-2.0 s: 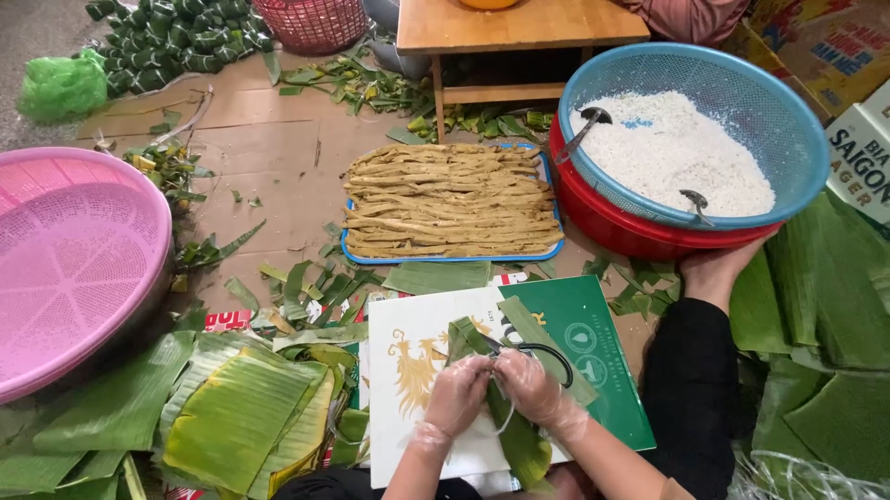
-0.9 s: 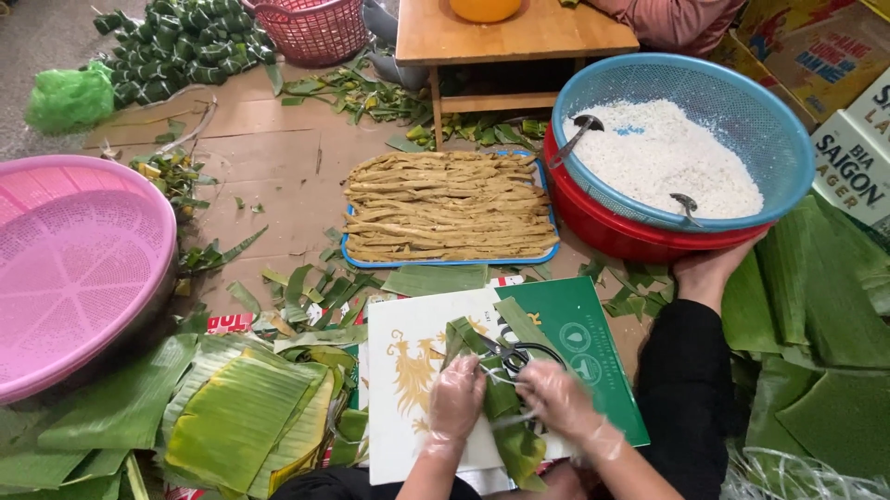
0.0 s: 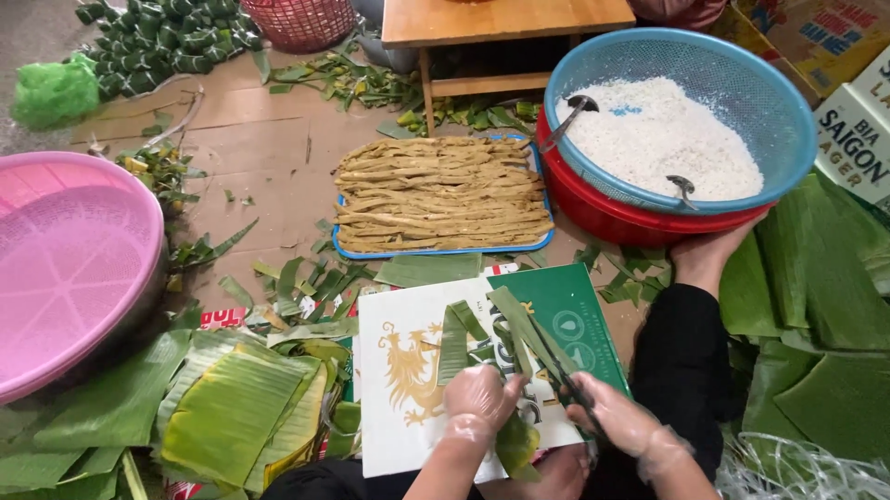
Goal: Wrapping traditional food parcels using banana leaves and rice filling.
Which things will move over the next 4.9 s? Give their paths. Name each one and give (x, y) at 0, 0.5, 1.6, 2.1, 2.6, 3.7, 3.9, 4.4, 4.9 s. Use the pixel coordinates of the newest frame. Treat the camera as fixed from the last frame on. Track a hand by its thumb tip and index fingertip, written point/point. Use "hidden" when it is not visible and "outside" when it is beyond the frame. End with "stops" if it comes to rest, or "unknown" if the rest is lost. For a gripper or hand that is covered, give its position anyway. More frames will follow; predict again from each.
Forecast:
banana leaf rice parcel: (510, 431) (502, 427) (483, 397) stops
black scissors: (567, 385) (552, 440) (529, 380) stops
white plastic tying string: hidden hidden hidden (700, 405) (685, 379) (505, 430) (515, 434) (494, 410) (479, 425)
left hand: (524, 379)/(492, 403) (479, 403)/(480, 407) (499, 421)/(500, 425) (541, 422)/(549, 364) (521, 396)/(543, 405) (495, 427)/(505, 424) (521, 456)/(525, 457) (489, 422)/(504, 416) (491, 425)/(504, 419)
right hand: (567, 412)/(564, 400) (551, 458)/(538, 459) (735, 412)/(725, 407) (700, 368)/(696, 367) (671, 328)/(664, 315) (550, 463)/(548, 448) (517, 428)/(520, 428) (498, 429)/(493, 418) (495, 420)/(471, 427)

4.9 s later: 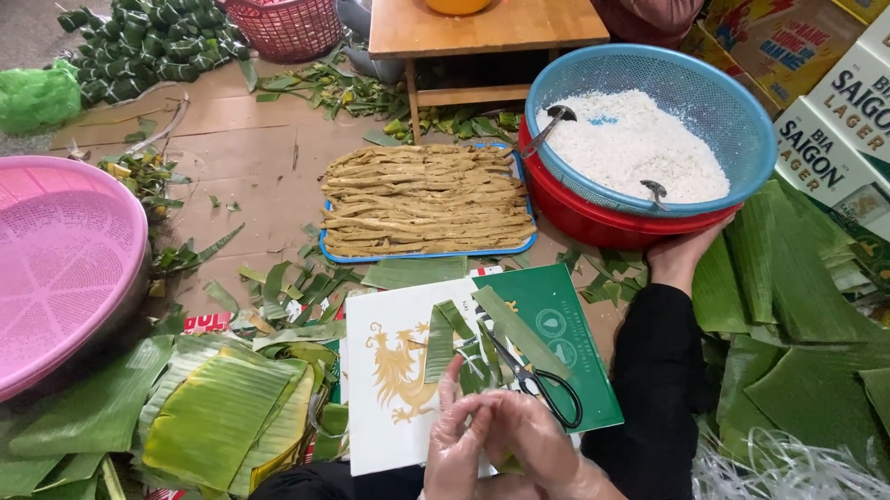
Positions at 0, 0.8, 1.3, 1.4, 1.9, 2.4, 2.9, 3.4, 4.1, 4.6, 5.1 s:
white plastic tying string: (480, 412) (517, 437) (501, 419) (500, 428) (514, 434) (504, 432) (507, 427) (510, 435) (504, 442) (514, 419) (483, 469)
left hand: (491, 413)/(503, 407) (490, 437)/(490, 430) (491, 431)/(489, 415) (491, 437)/(491, 424) (501, 445)/(496, 431) (501, 450)/(499, 438) (496, 447)/(499, 441) (492, 444)/(500, 442) (489, 454)/(482, 478) (500, 479)/(511, 423) (377, 466)/(387, 469)
right hand: (495, 407)/(472, 414) (511, 438)/(507, 426) (499, 423)/(491, 405) (503, 434)/(490, 418) (503, 424)/(500, 422) (508, 452)/(498, 430) (505, 445)/(499, 432) (505, 441)/(504, 431) (519, 461)/(521, 458) (516, 425)/(510, 435) (598, 499)/outside

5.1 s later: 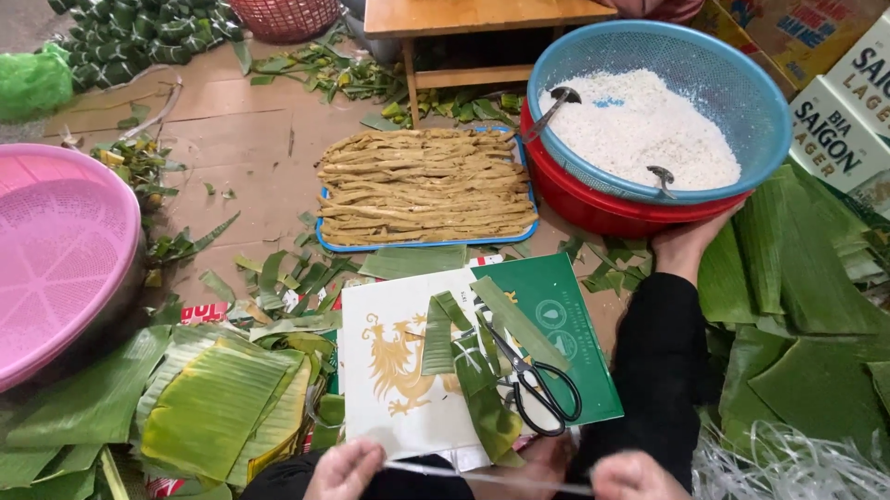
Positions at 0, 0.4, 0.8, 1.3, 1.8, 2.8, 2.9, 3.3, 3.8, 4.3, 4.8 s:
banana leaf rice parcel: (485, 403) (485, 403) (537, 433) (473, 373) (385, 367) (385, 375) (374, 373) (313, 403) (333, 430) (317, 436) (276, 456)
black scissors: (527, 372) (527, 375) (530, 368) (544, 392) (503, 410) (535, 412) (513, 443) (543, 409) (511, 405) (505, 408) (496, 405)
white plastic tying string: (480, 478) outside outside outside hidden hidden hidden hidden hidden hidden hidden
left hand: (377, 461)/(387, 463) (457, 429)/(497, 397) (492, 434)/(510, 427) (473, 368)/(470, 334) (470, 368)/(450, 336) (500, 408)/(479, 375) (487, 392)/(467, 366) (468, 400)/(468, 370) (472, 413)/(483, 401) (471, 419)/(484, 401) (463, 417)/(471, 406)
right hand: (599, 492)/(610, 499) (561, 433)/(559, 414) (540, 391)/(552, 381) (535, 402)/(541, 400) (516, 438)/(499, 422) (541, 428)/(524, 438) (530, 443)/(520, 437) (550, 416)/(538, 409) (528, 469)/(547, 413) (515, 446)/(532, 409) (512, 433)/(521, 413)

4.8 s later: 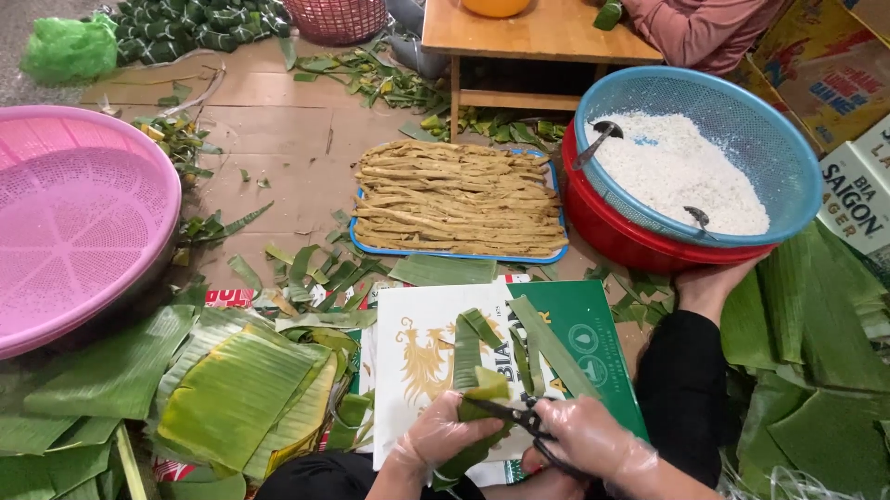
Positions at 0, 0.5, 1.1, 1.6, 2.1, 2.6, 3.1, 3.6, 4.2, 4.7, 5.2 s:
banana leaf rice parcel: (474, 428) (482, 410) (501, 415) (494, 389) (498, 387) (499, 370) (496, 368) stops
black scissors: (528, 419) (528, 367) (554, 366) stops
left hand: (497, 429)/(504, 418) (500, 400)/(507, 391) (509, 446)/(495, 376) (495, 413)/(494, 356) (497, 404)/(507, 365) (493, 374)/(501, 354) (489, 371)/(498, 348) (485, 378)/(469, 358) (488, 381)/(475, 357) (489, 395)/(483, 358) (485, 376)/(481, 347)
right hand: (539, 450)/(549, 431) (547, 391)/(551, 367) (492, 423)/(494, 369) (500, 414)/(493, 365) (500, 396)/(495, 377) (497, 376)/(493, 356) (495, 368)/(489, 356) (493, 370)/(487, 358) (495, 373)/(487, 353) (495, 364)/(481, 366) (495, 376)/(483, 360)

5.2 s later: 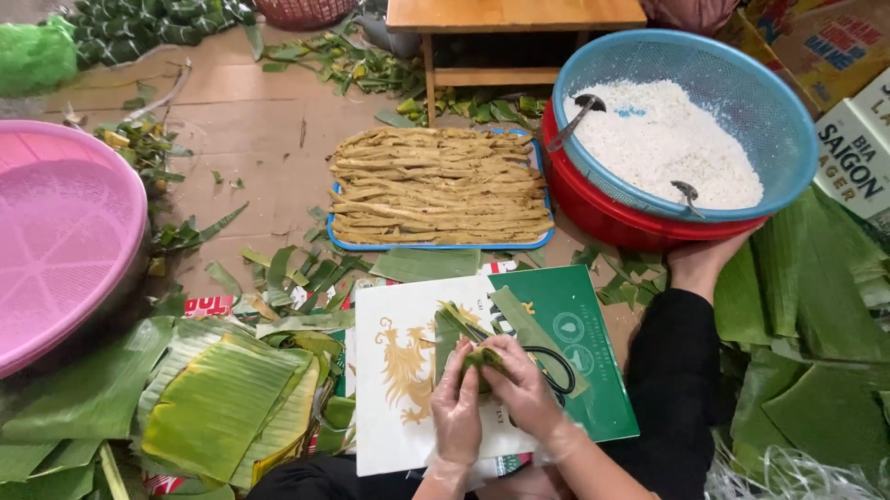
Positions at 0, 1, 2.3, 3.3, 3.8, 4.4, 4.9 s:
banana leaf rice parcel: (483, 362) (488, 370) (489, 381) (481, 389) (483, 383) (486, 384) (490, 377)
narrow banana leaf strip: (535, 337) (535, 337) (535, 337) (500, 388) (501, 395) (491, 390) (494, 391)
left hand: (476, 373)/(472, 344) (492, 397)/(479, 346) (478, 369)/(483, 354) (487, 386)/(479, 359) (490, 386)/(483, 358) (491, 403)/(479, 346) (495, 404)/(486, 351)
right hand: (486, 373)/(474, 357) (496, 376)/(488, 350) (499, 386)/(474, 364) (493, 376)/(501, 372) (495, 393)/(479, 362) (515, 396)/(477, 361) (507, 352)/(478, 348)

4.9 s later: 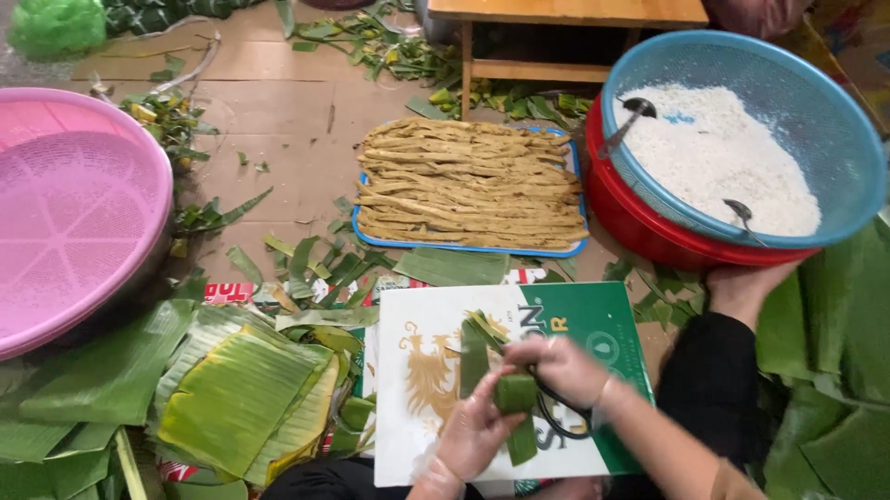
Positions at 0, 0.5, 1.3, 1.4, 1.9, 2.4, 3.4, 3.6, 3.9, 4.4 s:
banana leaf rice parcel: (515, 394) (528, 412) (508, 390) (510, 388) (514, 390) (509, 388) (519, 397) stops
wide banana leaf piece: (451, 267) (441, 269) (573, 302) (571, 336) (567, 335) (568, 332) (600, 336) stops
torn banana leaf strip: hidden hidden hidden hidden hidden hidden (557, 409) (521, 422) (524, 420) (523, 410)
left hand: (518, 424)/(512, 367) (516, 411)/(522, 395) (523, 410)/(500, 374) (526, 405)/(505, 373) (532, 406)/(512, 364) (532, 403)/(505, 364) (538, 410)/(516, 370) (523, 399)/(513, 371) (515, 399)/(512, 370) (523, 395)/(514, 371)
right hand: (532, 368)/(501, 361) (468, 281)/(474, 263) (607, 341)/(611, 327) (586, 350)/(607, 344) (596, 336)/(604, 347) (611, 323)/(606, 312) (562, 373)/(552, 362) (542, 404)/(527, 393) (530, 412)/(531, 392) (525, 394)/(518, 374)

